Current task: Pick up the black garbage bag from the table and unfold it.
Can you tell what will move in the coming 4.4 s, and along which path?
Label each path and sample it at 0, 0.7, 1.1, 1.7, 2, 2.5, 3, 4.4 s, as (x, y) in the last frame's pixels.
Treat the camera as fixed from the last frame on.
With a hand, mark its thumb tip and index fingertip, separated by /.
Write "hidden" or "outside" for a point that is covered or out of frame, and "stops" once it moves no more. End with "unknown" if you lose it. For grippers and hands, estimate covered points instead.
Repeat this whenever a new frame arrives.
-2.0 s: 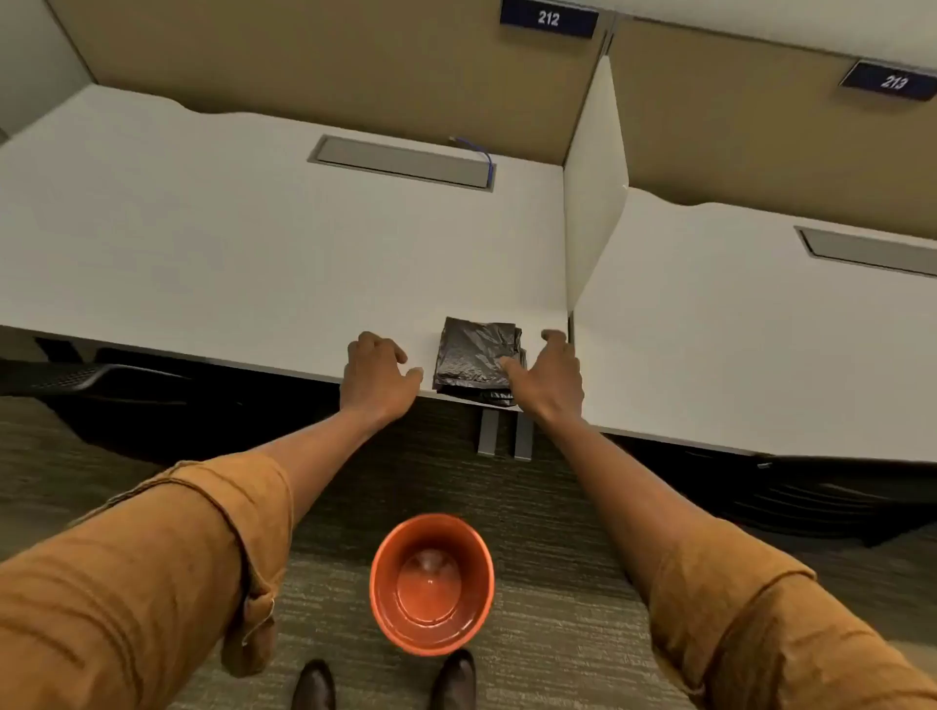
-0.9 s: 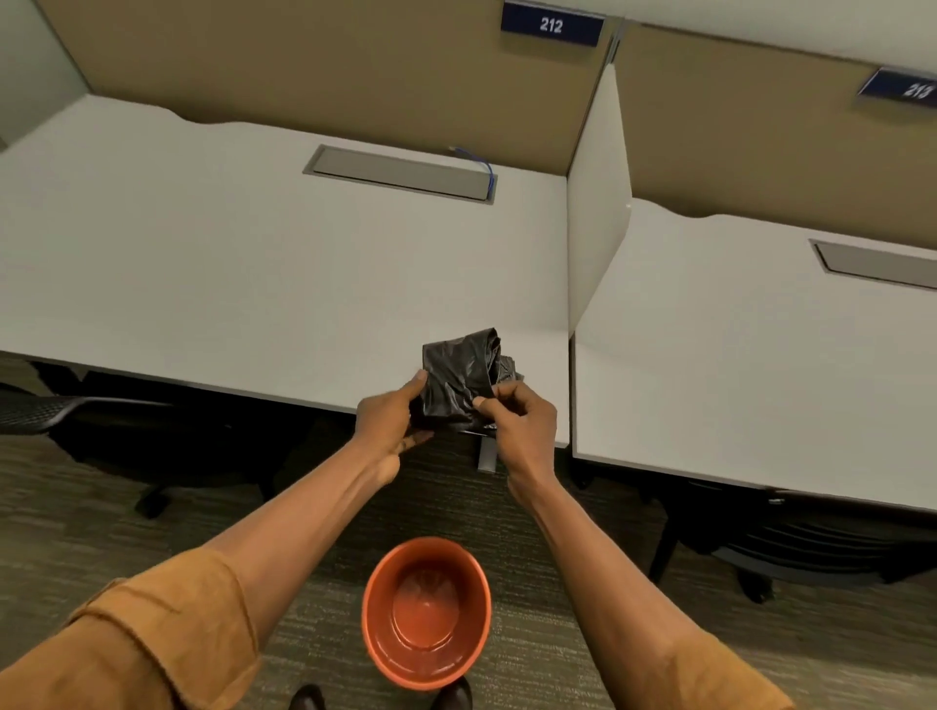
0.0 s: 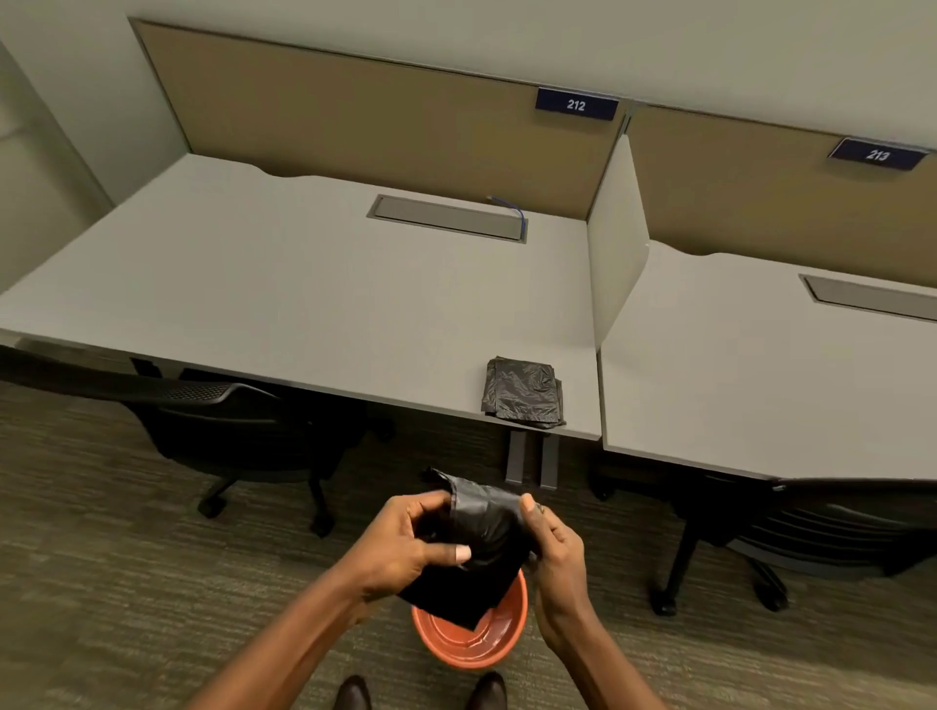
black garbage bag: (474, 545) (427, 524) (424, 511) (431, 530) (424, 535) (436, 495) (433, 535) (468, 552)
left hand: (465, 558)/(478, 507) (413, 517)/(416, 493) (414, 535)/(421, 514) (403, 510)/(409, 493) (390, 499)/(391, 492) (428, 548)/(413, 545) (420, 595)/(415, 547) (408, 508)/(401, 533)
right hand: (521, 503)/(499, 508) (467, 544)/(477, 540) (488, 494)/(463, 523) (463, 538)/(463, 526) (464, 566)/(470, 561) (482, 483)/(481, 501) (488, 532)/(471, 524) (531, 566)/(512, 550)

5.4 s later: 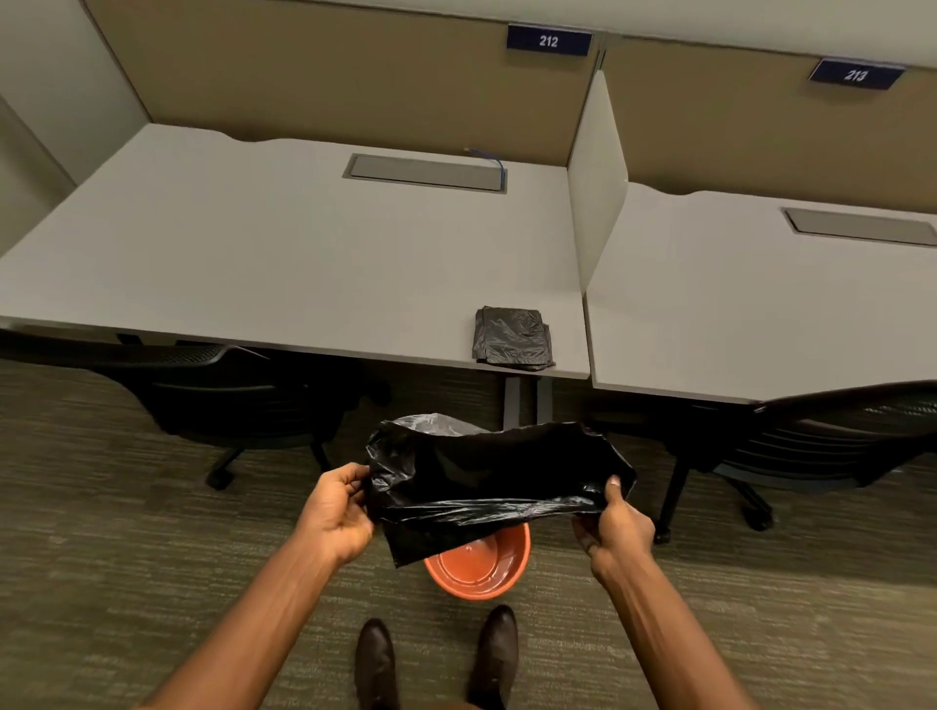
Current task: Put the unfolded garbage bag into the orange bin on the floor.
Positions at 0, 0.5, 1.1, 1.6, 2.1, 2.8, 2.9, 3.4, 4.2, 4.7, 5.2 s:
black garbage bag: (492, 477) (512, 497) (495, 496) (482, 500) (487, 511) (475, 554) (472, 564) (480, 566) (474, 544) (474, 535) (475, 542)
left hand: (376, 474)/(385, 471) (445, 503)/(425, 487) (385, 480)/(401, 481) (399, 473)/(406, 498) (406, 486)/(416, 498) (408, 535)/(420, 542) (408, 544)/(421, 557) (414, 547)/(417, 569) (414, 506)/(414, 506) (432, 483)/(428, 492) (436, 495)/(430, 500)
right hand: (604, 479)/(594, 489) (606, 498)/(607, 483) (588, 467)/(587, 488) (573, 462)/(584, 492) (563, 485)/(573, 508) (536, 537)/(537, 565) (533, 550)/(532, 579) (541, 557)/(533, 571) (532, 517)/(528, 509) (514, 493)/(516, 492) (516, 499)/(513, 502)

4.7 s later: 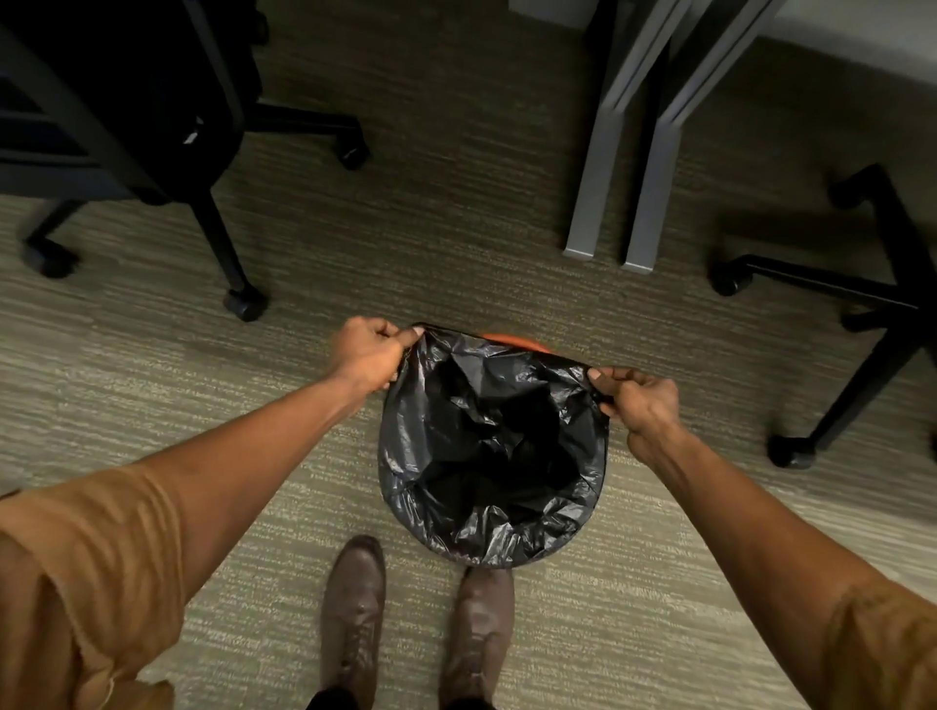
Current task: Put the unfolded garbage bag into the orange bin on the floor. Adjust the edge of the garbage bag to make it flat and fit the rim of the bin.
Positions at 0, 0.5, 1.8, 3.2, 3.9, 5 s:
left hand: (418, 331)/(408, 347) (426, 352)/(414, 359) (434, 428)/(385, 410) (403, 506)/(411, 494) (415, 430)/(423, 435) (420, 373)/(436, 335)
right hand: (589, 375)/(595, 373) (585, 383)/(577, 385) (547, 418)/(601, 381) (504, 542)/(520, 534) (549, 520)/(557, 505) (517, 403)/(513, 331)

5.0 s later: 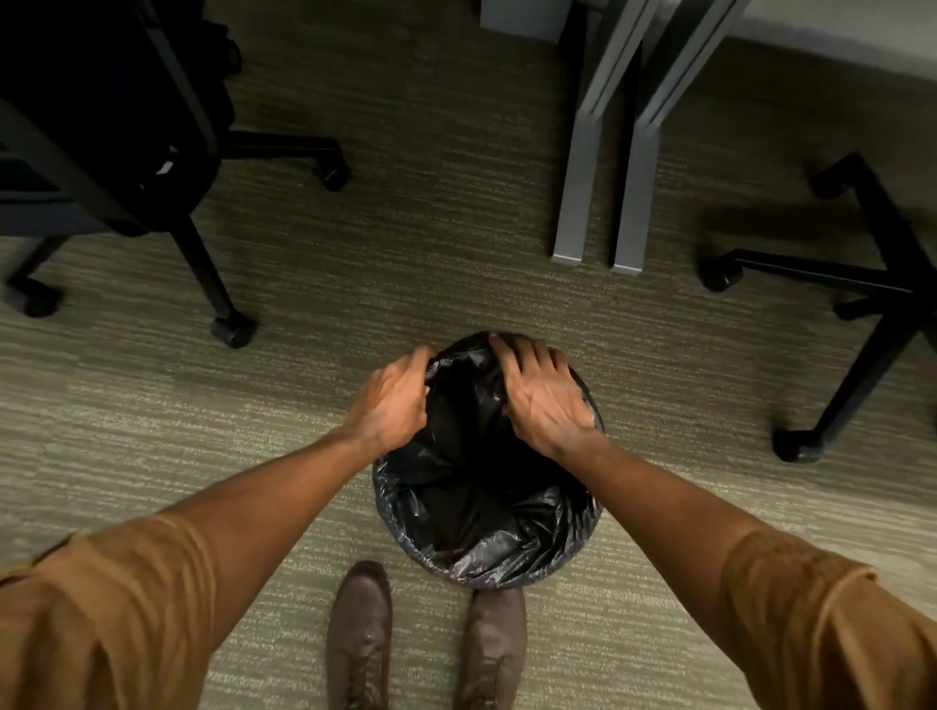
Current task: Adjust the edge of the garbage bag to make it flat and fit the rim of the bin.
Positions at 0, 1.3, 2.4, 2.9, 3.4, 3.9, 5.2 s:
black garbage bag: (486, 461) (493, 463) (491, 464) (491, 460) (497, 466) (494, 466) (539, 248)
orange plastic bin: (486, 463) (486, 463) (486, 463) (486, 463) (486, 463) (493, 467) (537, 253)
left hand: (412, 389)/(427, 350) (426, 411)/(395, 373) (481, 521)/(462, 463) (467, 560)/(432, 478) (418, 465)/(387, 428) (394, 472)/(377, 457) (458, 254)/(444, 248)
right hand: (514, 414)/(505, 340) (550, 416)/(595, 382) (492, 509)/(501, 454) (503, 533)/(533, 470) (574, 503)/(608, 470) (583, 509)/(603, 486) (623, 282)/(641, 266)

